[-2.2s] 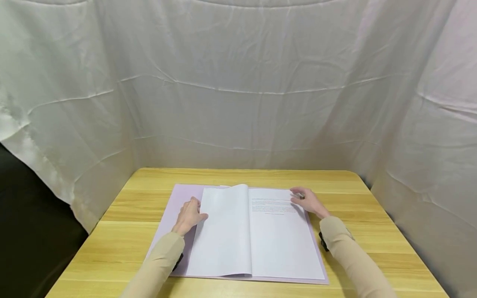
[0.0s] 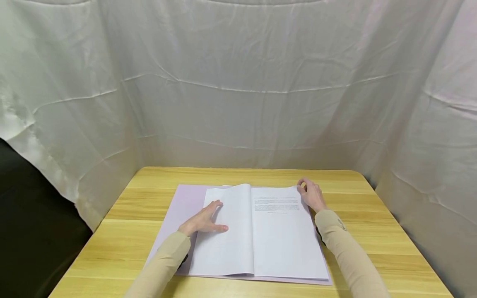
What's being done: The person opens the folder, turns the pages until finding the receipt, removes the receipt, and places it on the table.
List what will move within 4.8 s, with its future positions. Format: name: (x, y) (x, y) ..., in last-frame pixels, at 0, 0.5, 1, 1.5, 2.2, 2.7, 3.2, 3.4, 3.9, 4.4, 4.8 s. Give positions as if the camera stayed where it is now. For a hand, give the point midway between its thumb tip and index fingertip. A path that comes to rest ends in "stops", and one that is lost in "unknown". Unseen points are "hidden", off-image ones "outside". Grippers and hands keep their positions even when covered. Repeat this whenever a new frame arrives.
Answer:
white page with a short paragraph: (283, 230) (283, 230) (283, 229) (284, 229) (284, 227) (285, 227) (284, 225) (284, 224) (282, 223) (277, 222) (266, 222)
right hand: (300, 186) (299, 187) (296, 188) (298, 193) (299, 197) (298, 198) (297, 198) (297, 197) (294, 197) (290, 194) (283, 194)

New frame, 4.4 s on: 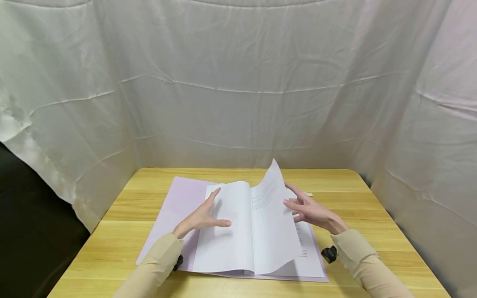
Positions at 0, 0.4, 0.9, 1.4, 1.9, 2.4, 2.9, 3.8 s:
white page with a short paragraph: (274, 220) (263, 220) (260, 218) (255, 217) (245, 215) (239, 215) (231, 218) (224, 224)
left hand: (227, 204) (230, 202) (237, 199) (241, 192) (237, 190) (227, 190) (219, 192) (211, 200)
right hand: (286, 193) (279, 193) (274, 195) (270, 197) (265, 198) (266, 197) (275, 195) (282, 192)

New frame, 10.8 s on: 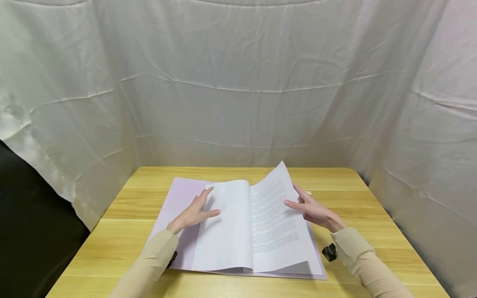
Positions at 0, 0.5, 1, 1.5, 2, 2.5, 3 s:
white page full of text: (278, 219) (274, 218) (268, 217) (252, 217) (245, 216) (243, 215) (236, 216)
left hand: (217, 199) (222, 195) (229, 191) (236, 189) (238, 186) (231, 187) (224, 188)
right hand: (288, 192) (282, 189) (275, 186) (268, 188) (270, 191) (274, 190) (278, 188)

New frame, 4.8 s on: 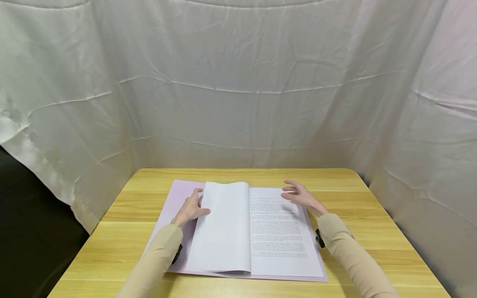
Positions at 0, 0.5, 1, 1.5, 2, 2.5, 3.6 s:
left hand: (207, 200) (205, 202) (205, 204) (204, 206) (206, 207) (213, 210) (225, 214)
right hand: (284, 188) (286, 191) (286, 194) (285, 194) (288, 192) (289, 188) (295, 191)

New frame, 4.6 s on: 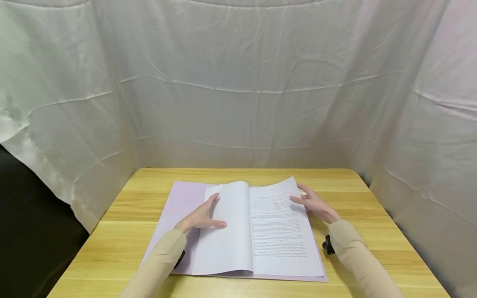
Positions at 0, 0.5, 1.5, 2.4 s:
white page full of text: (280, 228) (281, 226) (277, 221) (260, 220)
right hand: (293, 191) (293, 195) (284, 195) (277, 185)

